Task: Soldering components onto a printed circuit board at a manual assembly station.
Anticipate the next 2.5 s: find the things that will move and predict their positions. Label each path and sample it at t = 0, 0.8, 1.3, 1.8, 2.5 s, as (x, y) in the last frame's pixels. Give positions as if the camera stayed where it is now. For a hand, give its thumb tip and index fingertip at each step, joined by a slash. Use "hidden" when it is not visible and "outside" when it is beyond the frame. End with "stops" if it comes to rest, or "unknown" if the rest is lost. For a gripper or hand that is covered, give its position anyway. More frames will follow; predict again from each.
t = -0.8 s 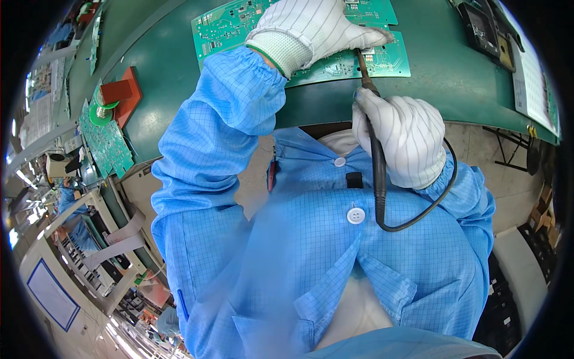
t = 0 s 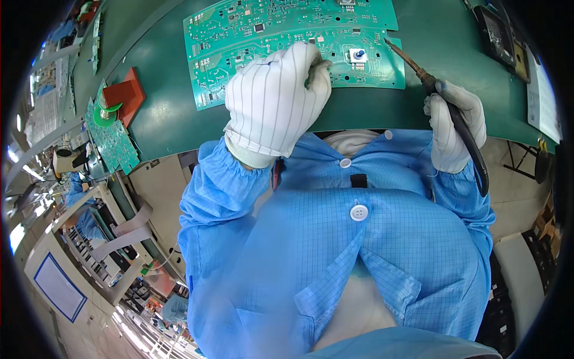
black-handled soldering iron: (444, 101) (441, 104) (437, 107) (423, 101) (412, 102)
left hand: (313, 65)/(309, 63) (324, 62)/(319, 55) (327, 59)/(321, 53) (312, 61)/(313, 56) (319, 66)/(314, 60)
right hand: (431, 97)/(438, 87) (438, 121)/(438, 107) (432, 122)/(429, 108) (420, 119)/(418, 105) (414, 123)/(409, 108)

